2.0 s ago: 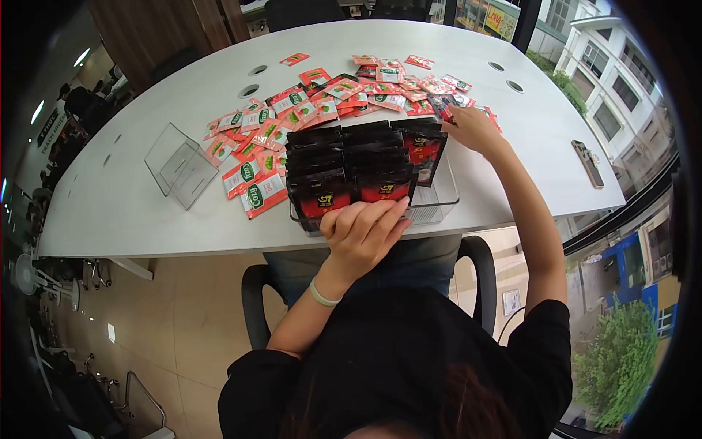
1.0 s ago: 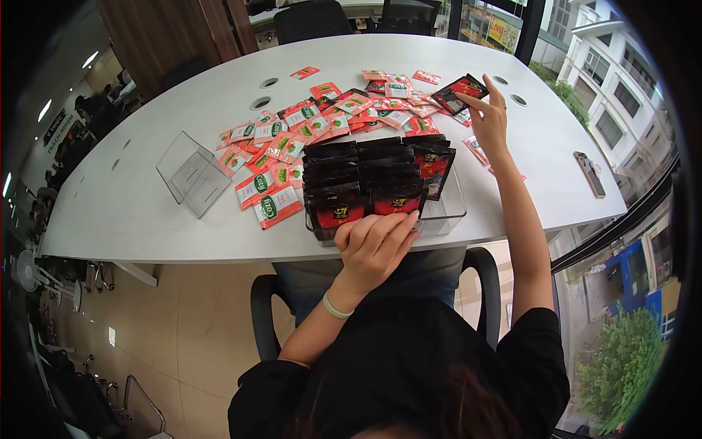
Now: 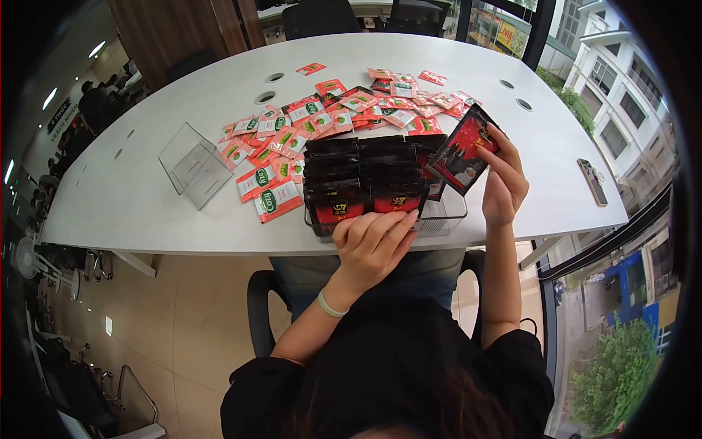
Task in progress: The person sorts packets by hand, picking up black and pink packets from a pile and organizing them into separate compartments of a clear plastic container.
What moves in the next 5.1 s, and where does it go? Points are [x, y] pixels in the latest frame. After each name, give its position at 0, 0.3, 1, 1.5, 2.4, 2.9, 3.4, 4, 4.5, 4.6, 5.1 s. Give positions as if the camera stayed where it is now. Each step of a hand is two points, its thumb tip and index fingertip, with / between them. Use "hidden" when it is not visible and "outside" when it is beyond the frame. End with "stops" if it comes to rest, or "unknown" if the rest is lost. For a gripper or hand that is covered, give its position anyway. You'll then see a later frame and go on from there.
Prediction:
black and red coffee packet: [466, 149] [454, 148] [441, 143] [433, 159] [436, 172] [436, 172] [436, 172] [436, 172] [436, 172] [436, 172] hidden
black and red coffee packet: [382, 85] [382, 85] [382, 85] [382, 85] [382, 85] [382, 85] [384, 84] [423, 62] [482, 90] [490, 100] [454, 145]
right hand: [486, 171]/[479, 146] [461, 156]/[480, 123] [460, 144]/[458, 118] [443, 164]/[443, 139] [428, 100]/[430, 95] [395, 91]/[399, 85] [393, 96]/[392, 91] [443, 85]/[439, 76] [492, 105]/[487, 100] [491, 118]/[494, 109] [457, 174]/[477, 122]

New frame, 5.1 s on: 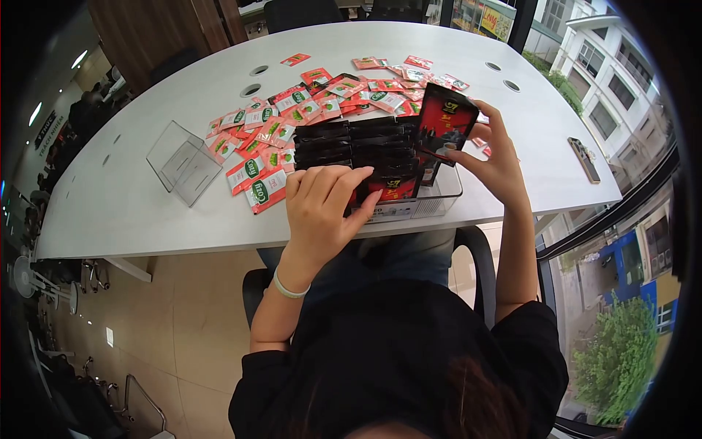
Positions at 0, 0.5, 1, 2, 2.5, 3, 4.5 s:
black and red coffee packet: [445, 123] [420, 146] [424, 150] [432, 159] stops
black and red coffee packet: [286, 93] [286, 93] [286, 93] [287, 94] [301, 88] [349, 42] [409, 79]
left hand: [373, 192]/[365, 171] [373, 197]/[366, 172] [358, 198]/[342, 170] [293, 96]/[283, 83] [298, 98]/[293, 86] [350, 44]/[341, 53] [421, 151]/[426, 112]
right hand: [450, 152]/[468, 99] [435, 160]/[394, 95] [426, 180]/[393, 103] [393, 110]/[395, 88] [393, 93]/[375, 108] [398, 87]/[399, 70] [408, 90]/[406, 85]

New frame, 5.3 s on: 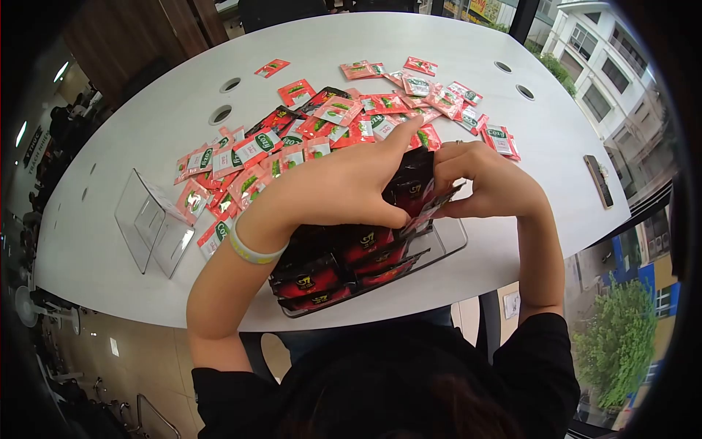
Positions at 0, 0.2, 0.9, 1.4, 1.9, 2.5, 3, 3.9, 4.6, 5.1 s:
black and red coffee packet: [432, 210] [431, 212] [417, 198] [417, 206] [420, 194] [420, 194] [420, 194] [420, 194] hidden hidden
black and red coffee packet: [324, 99] [324, 99] [324, 99] [324, 99] [324, 99] [320, 99] [364, 45] [481, 71] [420, 190] [419, 197]
pink tea packet: [338, 111] [338, 111] [338, 111] [338, 111] [338, 111] [336, 113] [382, 66] hidden hidden hidden
left hand: [400, 220]/[414, 122] [390, 231]/[420, 125] [407, 207]/[425, 109] [397, 198]/[419, 121] [392, 210]/[411, 125] [397, 202]/[410, 126] [401, 208]/[404, 145] [403, 202]/[402, 135] [414, 204]/[410, 119] [398, 212]/[397, 127]
right hand: [446, 217]/[442, 196] [446, 212]/[451, 192] [419, 219]/[405, 139] [434, 221]/[396, 132] [439, 179]/[396, 133] [327, 107]/[349, 98] [384, 41]/[387, 39] [518, 78]/[510, 72] [433, 219]/[416, 161] [426, 222]/[404, 148]

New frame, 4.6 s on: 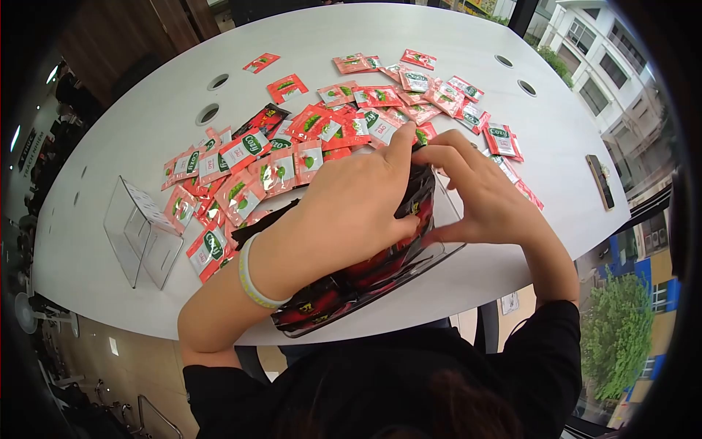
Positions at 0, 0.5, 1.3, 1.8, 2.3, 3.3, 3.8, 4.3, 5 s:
black and red coffee packet: [263, 121] [263, 121] [260, 120] [323, 39] [454, 195] [418, 225] [428, 213] stops
left hand: [414, 219]/[410, 123] [395, 227]/[396, 132] [388, 223]/[396, 116] [395, 227]/[397, 125] [389, 224]/[409, 114] [399, 236]/[419, 113] [403, 234]/[414, 142] [393, 222]/[409, 146] [394, 224]/[412, 145]
right hand: [434, 231]/[417, 170] [426, 236]/[403, 157] [269, 133]/[299, 111] [353, 21]/[358, 13] [453, 208]/[462, 198] [430, 235]/[382, 151] [413, 111]/[410, 86] [359, 107]/[353, 101] [346, 139]/[323, 111]

